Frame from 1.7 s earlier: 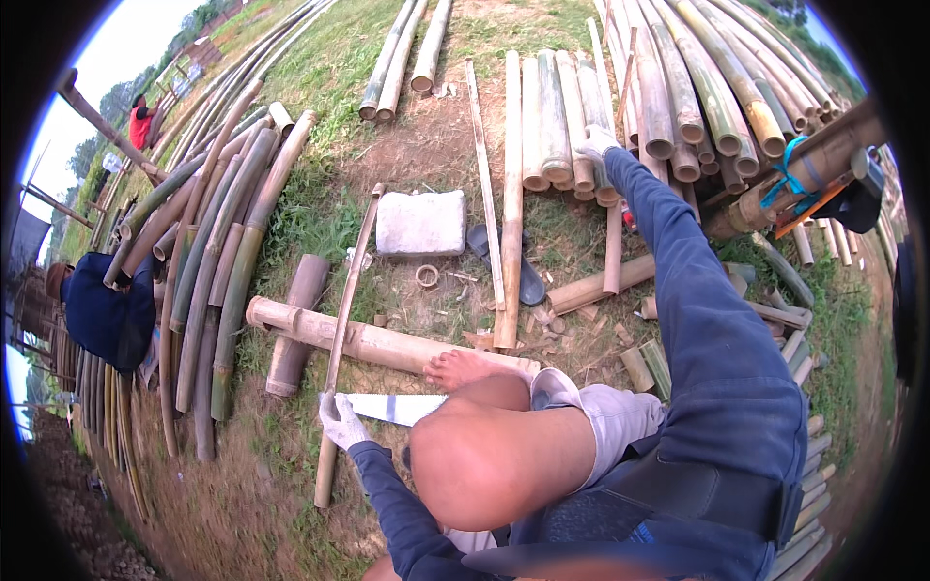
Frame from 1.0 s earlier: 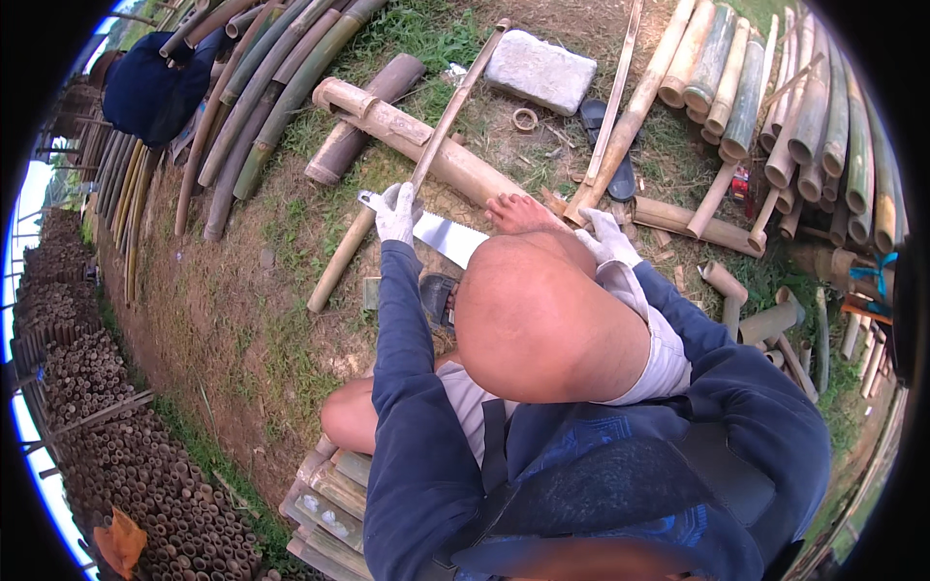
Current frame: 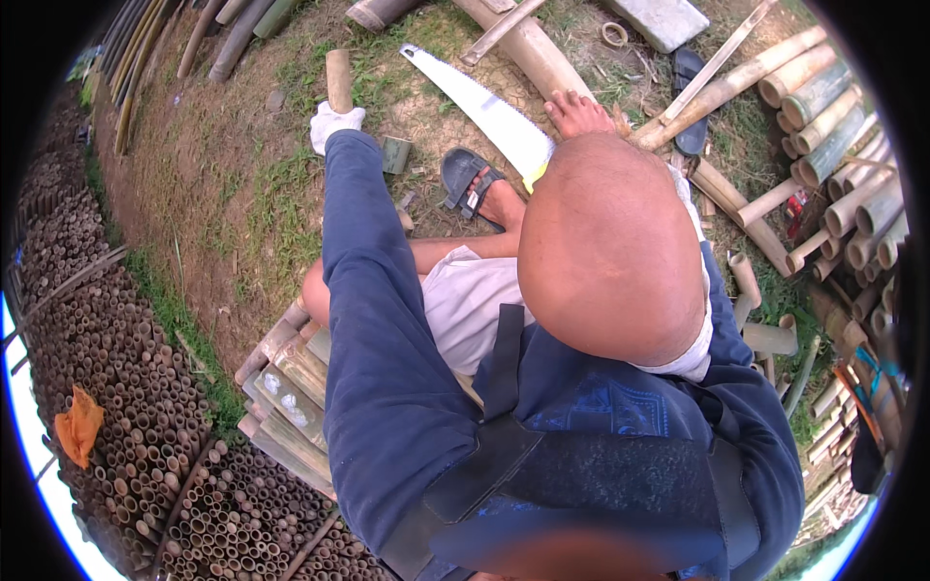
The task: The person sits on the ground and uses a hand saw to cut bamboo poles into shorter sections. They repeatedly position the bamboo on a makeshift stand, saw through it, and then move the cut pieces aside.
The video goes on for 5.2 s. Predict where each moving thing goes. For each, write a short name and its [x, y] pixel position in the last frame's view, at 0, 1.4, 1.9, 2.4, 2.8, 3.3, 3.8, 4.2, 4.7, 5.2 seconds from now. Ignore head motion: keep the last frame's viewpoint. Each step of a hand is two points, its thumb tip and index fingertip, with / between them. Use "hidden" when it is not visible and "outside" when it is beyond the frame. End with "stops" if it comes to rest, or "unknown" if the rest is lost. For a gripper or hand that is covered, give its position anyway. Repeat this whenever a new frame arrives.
short tan bamboo section: [340, 87] [440, 19] [655, 99] [732, 290] [761, 362] [770, 364] [770, 364] hidden hidden hidden
long tan bamboo pole: [731, 83] [731, 83] [731, 83] [731, 83] [731, 83] [731, 83] [731, 83] [731, 83] [748, 74] [755, 75]
left hand: [358, 115]/[336, 112] [493, 68]/[480, 29] [534, 73]/[528, 25] [493, 72]/[483, 29] [502, 80]/[497, 43] [499, 103]/[495, 73] [509, 75]/[503, 54] [597, 95]/[575, 45] [555, 111]/[557, 99] [439, 68]/[414, 16]
right hand: [655, 179]/[659, 162] [530, 67]/[533, 32] [663, 75]/[654, 62] [765, 291]/[756, 290] [803, 380]/[803, 403] [661, 238]/[674, 219] [691, 209]/[698, 191] [707, 155]/[703, 150] [690, 97]/[684, 102] [734, 91]/[715, 90]

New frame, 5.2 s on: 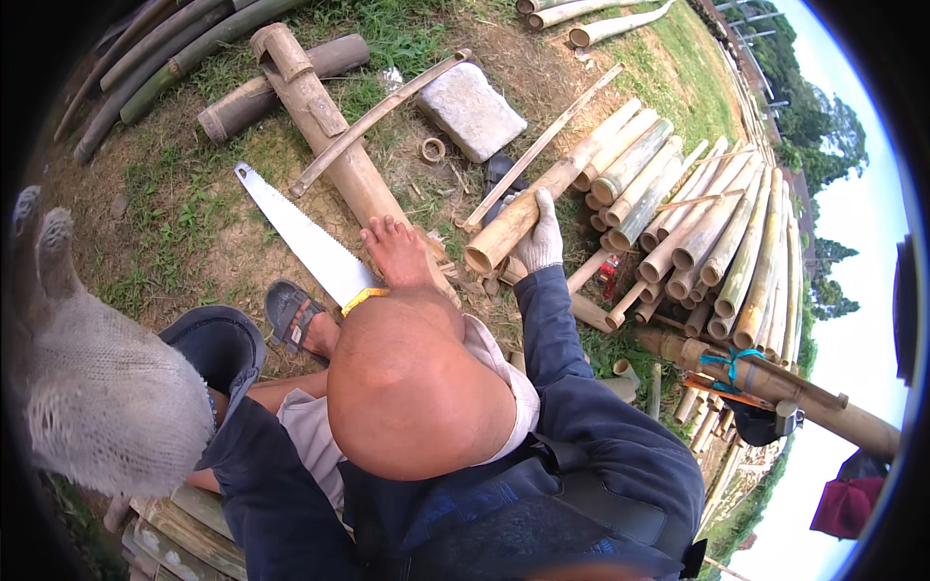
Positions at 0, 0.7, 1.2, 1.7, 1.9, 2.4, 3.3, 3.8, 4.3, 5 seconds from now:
long tan bamboo pole: [567, 170] [470, 123] [468, 127] [435, 139] [433, 138] [454, 129] [456, 127] [439, 133] [464, 133] [511, 139]
long pale bamboo slat: [543, 141] [555, 130] [519, 136] [435, 141] [438, 144] [476, 136] [481, 131] [451, 135] [474, 141] [523, 141]
left hand: [277, 233]/[261, 167] [344, 234]/[323, 206] [340, 224]/[325, 213] [313, 203]/[313, 201] [311, 206]/[313, 203] [310, 207]/[311, 204] [305, 203]/[310, 203] [311, 199]/[315, 200] [341, 223]/[334, 215] [382, 269]/[373, 220]
right hand: [544, 191]/[525, 192] [473, 187]/[496, 191] [451, 176]/[462, 174] [364, 195]/[360, 203] [377, 198]/[375, 199] [401, 195]/[397, 193] [408, 172]/[404, 169] [379, 171]/[371, 171] [390, 184]/[385, 185] [464, 140]/[461, 143]

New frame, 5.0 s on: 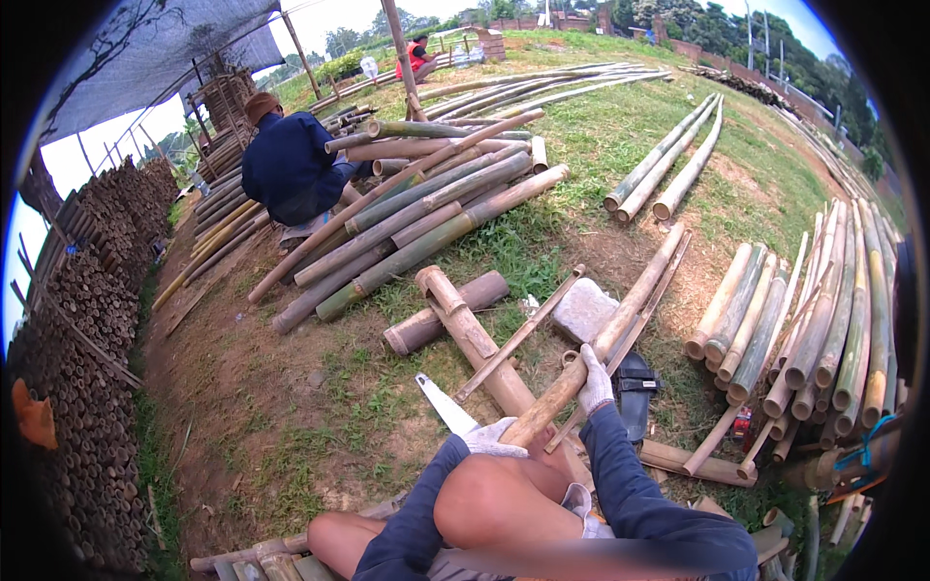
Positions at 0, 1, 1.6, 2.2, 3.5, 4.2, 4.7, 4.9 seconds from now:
long tan bamboo pole: [610, 338] [448, 385] [492, 358] [506, 377] [514, 378] [524, 368] [517, 367] [516, 367]
long pale bamboo slat: [634, 334] [634, 334] [634, 334] [634, 334] [634, 334] [635, 346] [555, 374] [534, 383]
shorter brown bamboo slat: [523, 331] [523, 331] [523, 331] [536, 318] [535, 286] [528, 276] stops
left hand: [524, 454]/[521, 420] [216, 438]/[235, 399] [340, 410]/[350, 415] [361, 446]/[372, 447] [367, 449]/[380, 450] [354, 447]/[350, 451] [363, 438]/[359, 454] [373, 436]/[367, 455]
right hand: [584, 347]/[585, 350] [565, 381]/[551, 348] [543, 322]/[541, 309] [494, 362]/[484, 358] [536, 290]/[546, 278] [614, 355]/[616, 358] [516, 389]/[514, 396] [482, 407]/[472, 416]

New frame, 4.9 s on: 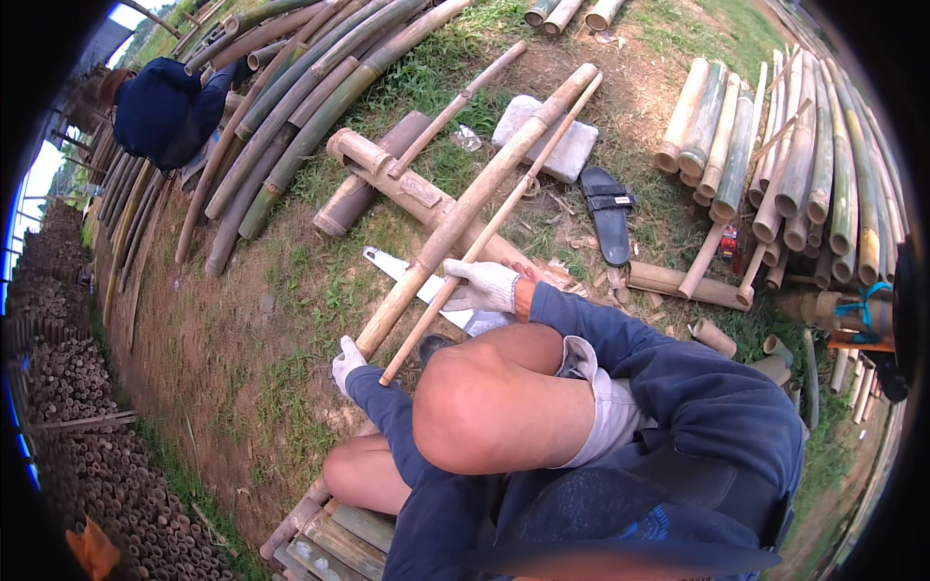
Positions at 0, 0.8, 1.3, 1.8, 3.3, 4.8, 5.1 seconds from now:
long tan bamboo pole: [468, 208] [461, 214] [466, 212] [474, 207] [478, 192] [501, 160] [497, 166]
long pale bamboo slat: [496, 222] [484, 216] [515, 234] [541, 202] [481, 180] [507, 154] [503, 161]
left hand: [344, 337]/[347, 358] [347, 330]/[352, 361] [353, 334]/[363, 363] [357, 331]/[368, 359] [382, 297]/[373, 297] [395, 301]/[379, 294] [412, 284]/[396, 274]
right hand: [445, 265]/[437, 277] [466, 220]/[458, 227] [541, 197]/[525, 200] [530, 194]/[535, 194] [481, 169]/[525, 154] [495, 170]/[489, 159] [504, 160]/[500, 157]

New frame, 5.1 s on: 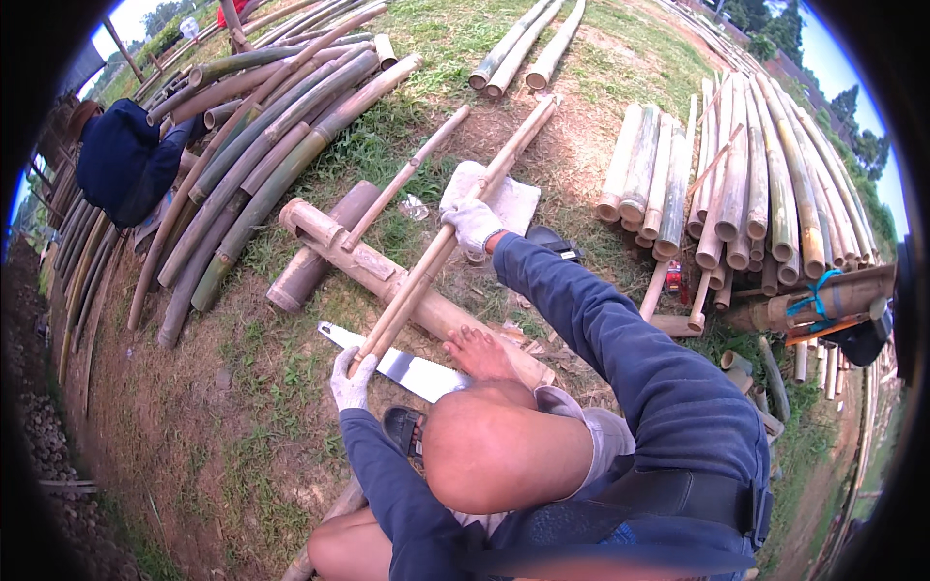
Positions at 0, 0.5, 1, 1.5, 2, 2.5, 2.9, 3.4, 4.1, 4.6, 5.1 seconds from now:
long tan bamboo pole: [450, 235] [454, 233] [443, 250] [452, 248] [446, 253] [436, 261] [435, 267] [435, 267] [443, 255] [440, 255] [434, 251]
long pale bamboo slat: [455, 229] [451, 222] [422, 262] [444, 276] [419, 287] [398, 302] [405, 289] stops
hand saw with yellow and black handle: [417, 375] [417, 375] [417, 375] [417, 375] [417, 375] [437, 380] [440, 408] [445, 412] [413, 383] [401, 370] [424, 387]
left hand: [371, 358]/[354, 348] [380, 345]/[365, 338] [386, 341]/[369, 332] [384, 336]/[370, 325] [388, 339]/[372, 328] [360, 335]/[371, 332] [297, 367]/[299, 365] [290, 384]/[285, 383] [387, 367]/[362, 355] [380, 362]/[363, 355] [379, 360]/[360, 353]
right hand: [453, 228]/[449, 225] [473, 209]/[466, 206] [457, 232]/[442, 225] [464, 263]/[445, 243] [658, 229]/[659, 171] [500, 430]/[496, 418] [519, 457]/[509, 443] [561, 464]/[544, 444] [466, 443]/[456, 412] [451, 425]/[446, 394] [483, 441]/[471, 411]

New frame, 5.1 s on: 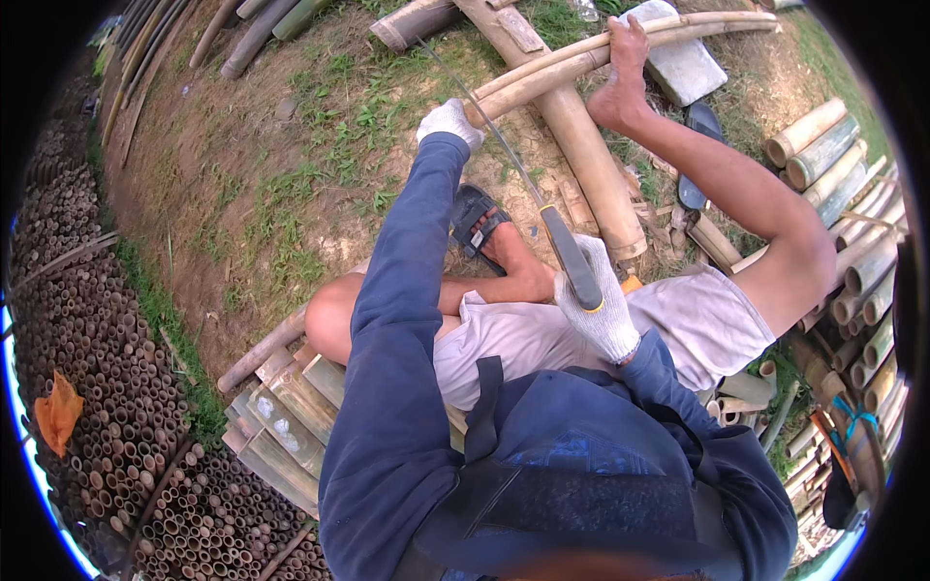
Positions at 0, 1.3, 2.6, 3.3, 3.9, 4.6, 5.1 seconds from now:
long tan bamboo pole: [610, 51] [603, 37] [593, 18] stops
hand saw with yellow and black handle: [527, 182] [555, 185] [551, 136] [526, 132] [522, 135] [533, 157] [567, 212]
left hand: [477, 131]/[458, 115] [476, 130]/[453, 113] [463, 96]/[447, 78] [479, 108]/[455, 98] [473, 105]/[458, 99] [475, 115]/[456, 101] [476, 117]/[454, 104]
right hand: [556, 274]/[563, 235] [606, 292]/[615, 254] [611, 241]/[620, 201] [576, 216]/[583, 178] [568, 220]/[576, 179] [578, 243]/[587, 197] [610, 311]/[618, 266]

